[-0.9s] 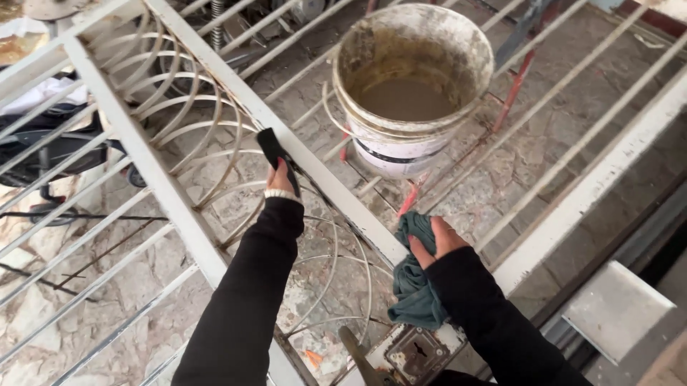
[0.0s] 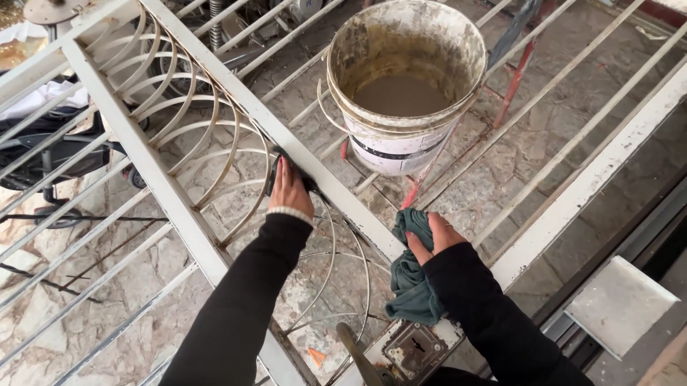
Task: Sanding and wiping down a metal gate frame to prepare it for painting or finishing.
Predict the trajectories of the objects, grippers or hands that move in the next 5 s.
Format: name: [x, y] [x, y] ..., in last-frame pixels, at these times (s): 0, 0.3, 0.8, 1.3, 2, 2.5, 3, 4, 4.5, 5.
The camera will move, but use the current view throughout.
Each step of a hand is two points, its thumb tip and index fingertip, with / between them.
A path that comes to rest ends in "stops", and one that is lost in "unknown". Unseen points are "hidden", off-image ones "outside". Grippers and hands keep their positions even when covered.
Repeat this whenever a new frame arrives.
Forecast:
dark sandpaper sheet: [288, 169] [309, 202] [298, 183] [294, 249] [276, 274] [279, 248] [277, 239] [298, 234] [276, 234] [281, 174]
left hand: [304, 191]/[295, 165] [308, 219]/[309, 201] [289, 212]/[287, 184] [276, 269]/[290, 241] [258, 288]/[279, 262] [278, 266]/[282, 257] [286, 248]/[287, 252] [307, 211]/[296, 219] [283, 228]/[279, 245] [297, 179]/[292, 190]

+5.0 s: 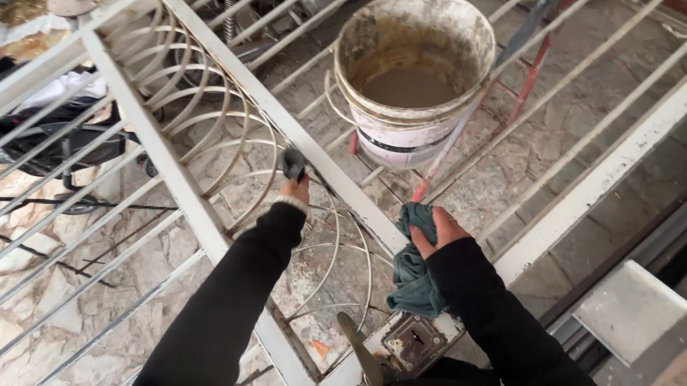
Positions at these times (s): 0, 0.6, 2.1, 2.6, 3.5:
dark sandpaper sheet: [293, 164] [290, 177] [274, 188] [300, 213] [293, 214]
left hand: [308, 169]/[303, 180] [304, 172]/[299, 178] [275, 203]/[285, 185] [298, 233]/[307, 219] [296, 232]/[306, 220]

